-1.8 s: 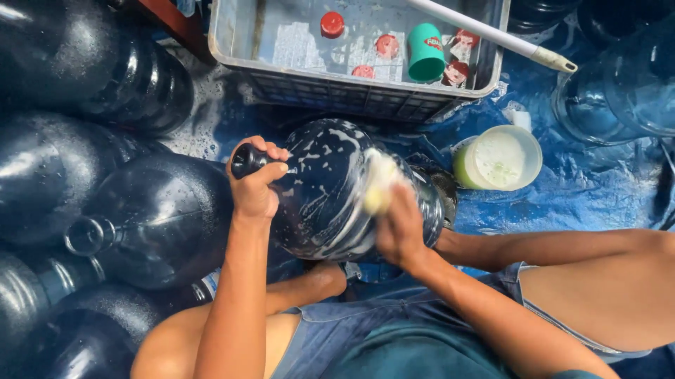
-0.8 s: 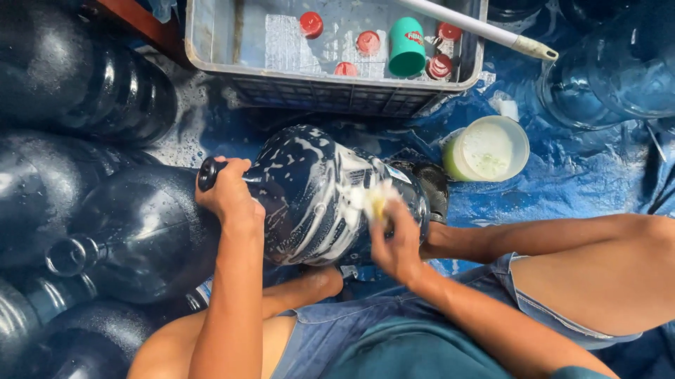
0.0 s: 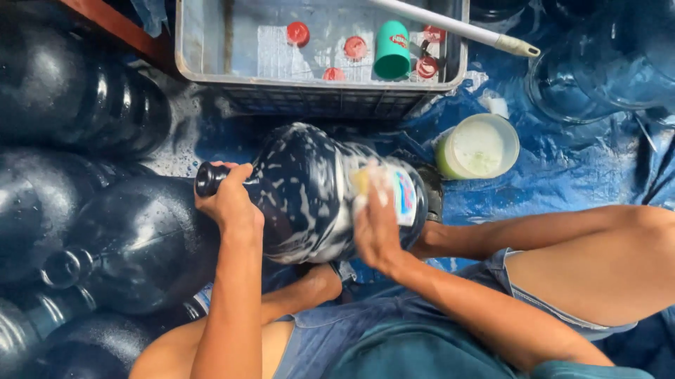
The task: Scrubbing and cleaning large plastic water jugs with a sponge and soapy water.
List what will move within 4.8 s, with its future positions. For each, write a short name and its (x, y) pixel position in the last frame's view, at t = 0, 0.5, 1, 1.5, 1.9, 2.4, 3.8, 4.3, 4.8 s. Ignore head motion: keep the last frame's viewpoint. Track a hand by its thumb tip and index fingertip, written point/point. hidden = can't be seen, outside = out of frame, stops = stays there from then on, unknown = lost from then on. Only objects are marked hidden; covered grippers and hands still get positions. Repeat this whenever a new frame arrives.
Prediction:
yellow foamy sponge: (365, 181) (357, 201) (381, 182) (355, 196) (347, 167) (347, 183) (337, 140) (359, 195) (366, 194)
left hand: (249, 162)/(219, 162) (245, 152)/(210, 152) (260, 174)/(232, 166) (248, 164)/(215, 161) (246, 168)/(216, 165) (250, 172)/(221, 165) (270, 180)/(240, 163) (243, 158)/(211, 157) (232, 166)/(197, 173)
right hand: (358, 210)/(364, 177) (356, 227)/(346, 201) (373, 197)/(373, 167) (344, 218)/(340, 184) (341, 200)/(332, 161) (342, 205)/(333, 171) (323, 165)/(332, 130) (348, 229)/(351, 192) (355, 213)/(359, 177)

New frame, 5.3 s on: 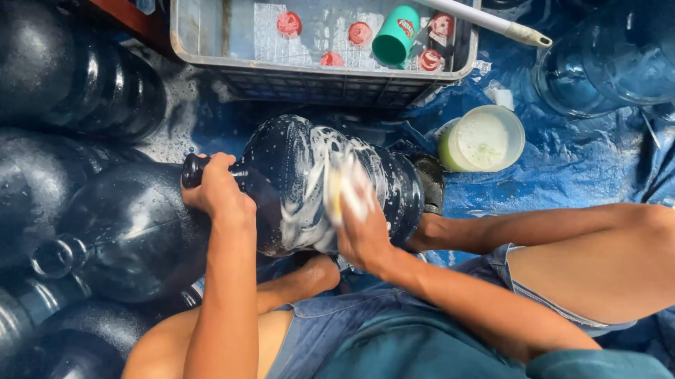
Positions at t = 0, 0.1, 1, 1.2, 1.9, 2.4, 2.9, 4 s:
large dark blue soapy water jug: (319, 187) (320, 187) (322, 186) (322, 186) (324, 173) (322, 176) (324, 180) (326, 186)
yellow foamy sponge: (344, 192) (354, 219) (354, 198) (383, 169) (367, 159) (349, 151) (343, 123) (351, 164)
left hand: (232, 155)/(191, 166) (232, 156)/(192, 171) (238, 152)/(207, 151) (241, 153)/(210, 150) (236, 148)/(202, 141) (234, 145)/(203, 148) (243, 150)/(210, 154) (243, 154)/(213, 152)
right hand: (340, 211)/(339, 189) (355, 227)/(346, 211) (341, 223)/(343, 202) (371, 182)/(372, 159) (353, 184)/(362, 154) (339, 181)/(340, 145) (343, 142)/(333, 122) (340, 194)/(341, 165)

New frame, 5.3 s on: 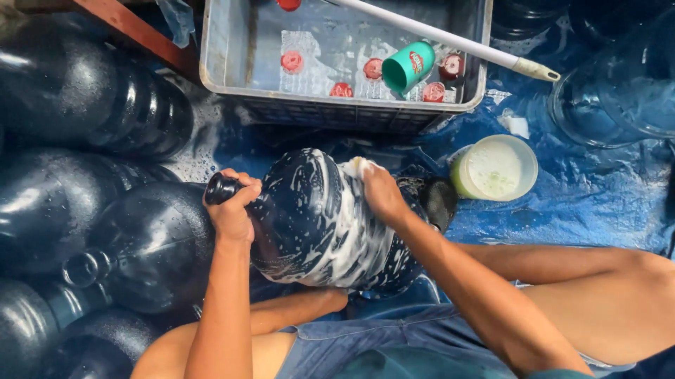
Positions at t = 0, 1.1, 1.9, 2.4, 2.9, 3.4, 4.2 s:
yellow foamy sponge: (361, 168) (372, 211) (355, 169) (375, 187) (380, 165) (378, 176) (356, 165)
left hand: (263, 190)/(237, 181) (270, 194)/(245, 180) (268, 197)/(241, 184) (259, 187)/(233, 178) (265, 197)/(234, 182) (249, 186)/(221, 186) (271, 197)/(242, 185)
right hand: (365, 177)/(360, 177) (367, 223)/(365, 198) (349, 173)/(352, 184) (370, 201)/(371, 186) (371, 172)/(369, 160) (368, 199)/(379, 178) (352, 167)/(357, 163)

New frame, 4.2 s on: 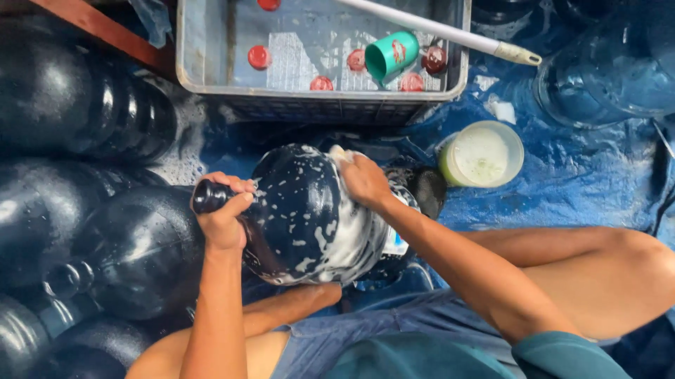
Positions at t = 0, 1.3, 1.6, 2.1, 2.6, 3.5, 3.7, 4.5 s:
large dark blue soapy water jug: (320, 216) (315, 215) (314, 210) (316, 212) (319, 212) (321, 206) (323, 205) (312, 195)
yellow foamy sponge: (341, 157) (326, 150) (320, 220) (329, 177) (325, 167) (342, 227) (339, 172) (298, 111)
left hand: (253, 193)/(222, 182) (251, 194)/(222, 180) (231, 164)/(202, 168) (242, 172)/(214, 171) (259, 171)/(235, 168) (266, 162)/(253, 161) (259, 166)/(243, 166) (282, 194)/(257, 178)
right hand: (336, 158)/(341, 155) (322, 148)/(323, 152) (315, 233)/(312, 202) (319, 194)/(325, 156) (305, 200)/(308, 176) (339, 244)/(321, 215) (320, 206)/(330, 169) (298, 133)/(307, 123)

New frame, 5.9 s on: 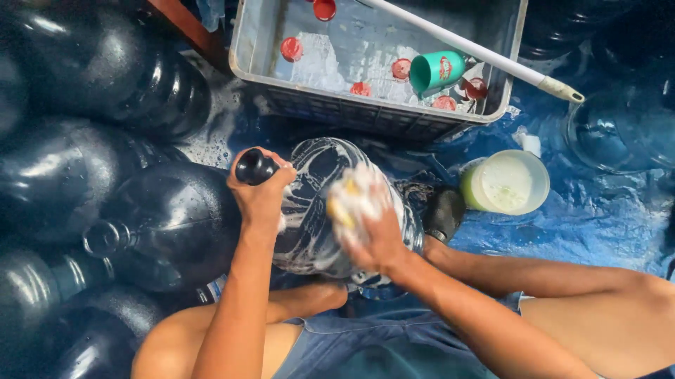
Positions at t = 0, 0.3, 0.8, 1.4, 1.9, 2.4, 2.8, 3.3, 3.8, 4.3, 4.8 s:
large dark blue soapy water jug: (337, 212) (345, 215) (337, 194) (334, 193) (342, 196) (362, 191) (362, 185) (362, 195) (354, 209) (360, 187) (353, 190)
yellow foamy sponge: (349, 200) (308, 147) (347, 218) (376, 244) (398, 177) (418, 157) (423, 214) (438, 198) (427, 219) (425, 199) (441, 176)
left hand: (298, 171)/(276, 160) (317, 211)/(300, 186) (274, 177)/(245, 159) (262, 148)/(238, 148) (277, 157)/(254, 152) (298, 166)/(270, 153) (272, 154)/(253, 153) (288, 172)/(266, 157) (282, 157)/(257, 152) (284, 187)/(257, 160) (265, 146)/(241, 146)
right hand: (337, 231)/(333, 194) (312, 167)/(308, 154) (343, 233)/(345, 199) (377, 253)/(368, 241) (390, 194)/(386, 166) (405, 159)/(413, 149) (395, 235)/(413, 212) (415, 206)/(427, 189) (406, 225)/(417, 202) (410, 208)/(417, 179) (423, 179)/(424, 163)

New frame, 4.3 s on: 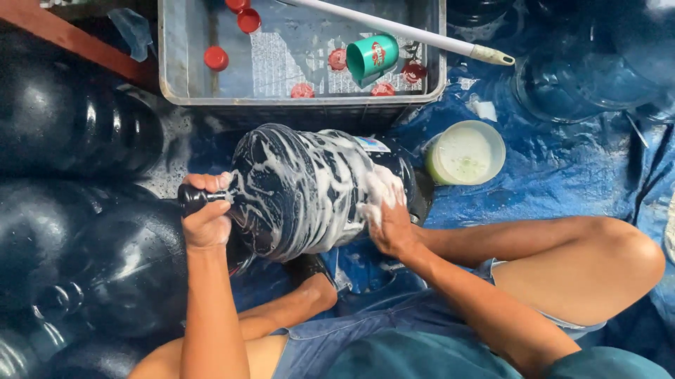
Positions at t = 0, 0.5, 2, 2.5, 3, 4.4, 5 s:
large dark blue soapy water jug: (311, 193) (311, 195) (306, 196) (306, 206) (306, 206) (293, 209) (301, 214)
yellow foamy sponge: (381, 189) (395, 162) (396, 179) (351, 149) (393, 186) (375, 214) (338, 155)
left hand: (233, 209)/(197, 190) (209, 172)/(185, 177) (205, 170)/(180, 179) (233, 192)/(200, 183) (234, 195)/(200, 184) (205, 179)/(181, 186) (225, 195)/(197, 192)
right hand: (368, 202)/(370, 172) (378, 169)/(377, 153) (380, 186)/(379, 161) (342, 144)/(344, 158) (385, 192)/(387, 184) (358, 243)/(363, 211) (329, 155)/(329, 163)

